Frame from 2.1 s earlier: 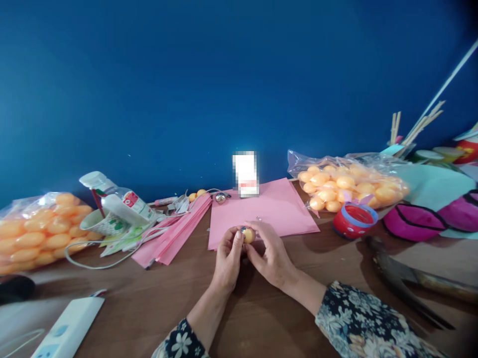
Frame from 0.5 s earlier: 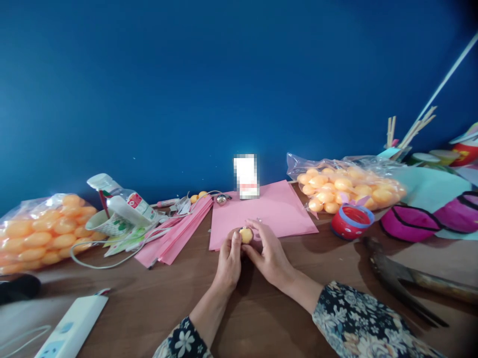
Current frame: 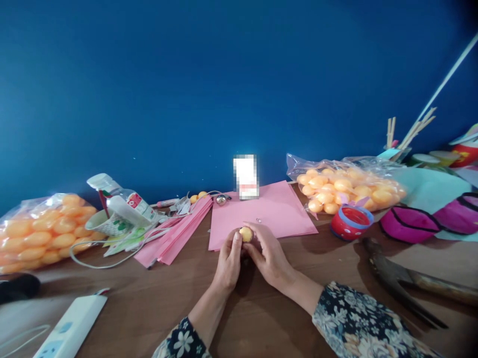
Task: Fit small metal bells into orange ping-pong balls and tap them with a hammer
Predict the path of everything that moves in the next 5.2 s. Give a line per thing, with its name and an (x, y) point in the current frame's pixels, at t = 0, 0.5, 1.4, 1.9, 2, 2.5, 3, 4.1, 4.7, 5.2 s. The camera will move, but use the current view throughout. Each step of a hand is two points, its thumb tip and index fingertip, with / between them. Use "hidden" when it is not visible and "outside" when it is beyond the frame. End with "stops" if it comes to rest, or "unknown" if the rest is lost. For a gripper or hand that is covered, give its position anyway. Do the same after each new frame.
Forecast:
shiny metal bell: hidden hidden (248, 239) (246, 239) (246, 238) (243, 230) stops
left hand: (240, 234)/(250, 231) (239, 233)/(247, 229) (239, 235)/(246, 227) (233, 235)/(239, 228) stops
right hand: (249, 244)/(246, 225) (250, 244)/(245, 224) (248, 245)/(243, 225) (246, 246)/(240, 228) (247, 244)/(240, 227) (249, 237)/(246, 223) (250, 235)/(247, 223) (253, 234)/(248, 224) stops

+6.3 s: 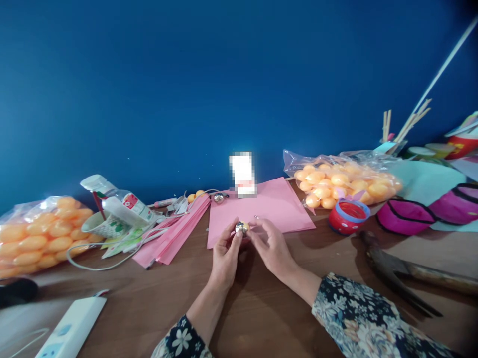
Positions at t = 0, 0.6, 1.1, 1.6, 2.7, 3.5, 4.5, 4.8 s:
orange ping-pong ball: (244, 229) (243, 232) (243, 234) (245, 236) (245, 244) (247, 237) stops
shiny metal bell: (240, 227) (241, 228) (241, 230) (243, 231) (242, 239) (244, 233) stops
right hand: (252, 232)/(249, 225) (253, 231)/(250, 226) (253, 232)/(249, 231) (254, 233)/(251, 232) (256, 242)/(251, 243) (257, 232)/(255, 236) (258, 232)/(255, 233) (257, 233)/(251, 230)

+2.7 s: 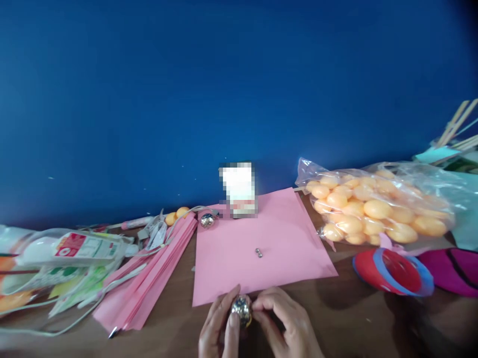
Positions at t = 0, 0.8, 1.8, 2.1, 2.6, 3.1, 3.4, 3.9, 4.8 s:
orange ping-pong ball: (245, 318) (249, 311) (248, 308) (247, 306) stops
shiny metal bell: (240, 307) (244, 304) (244, 300) stops
right hand: (261, 313)/(254, 319) (263, 303)/(259, 306) (263, 298)/(258, 298) (263, 303)/(254, 297) (261, 302)/(257, 299) (261, 301)/(257, 300) (262, 305)/(256, 303) (260, 310)/(257, 301) (259, 310)/(253, 298)

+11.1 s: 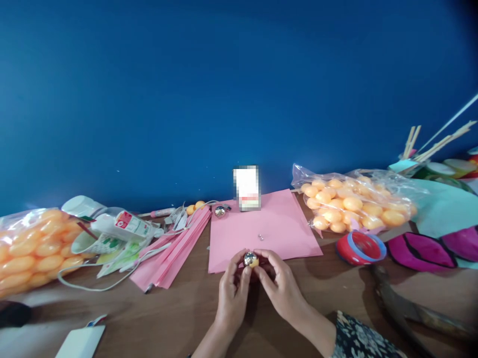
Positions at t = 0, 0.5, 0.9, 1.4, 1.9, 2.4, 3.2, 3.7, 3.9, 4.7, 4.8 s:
right hand: (259, 267)/(255, 253) (259, 267)/(254, 258) (260, 267)/(254, 256) (260, 265)/(254, 256) (259, 265)/(250, 258) (271, 256)/(264, 247) (265, 238)/(263, 238) (266, 238)/(264, 237) (272, 235)/(270, 232) (268, 257)/(263, 256) (267, 260)/(263, 259)

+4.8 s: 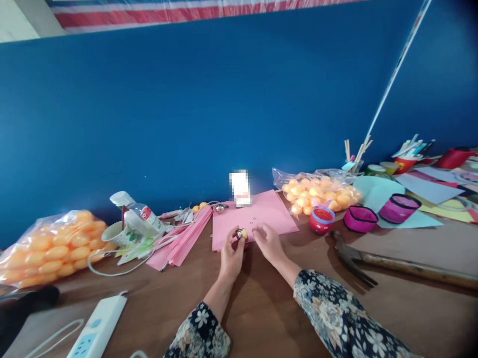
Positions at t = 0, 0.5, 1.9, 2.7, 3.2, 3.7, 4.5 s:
shiny metal bell: (240, 234) (241, 232) (247, 223) stops

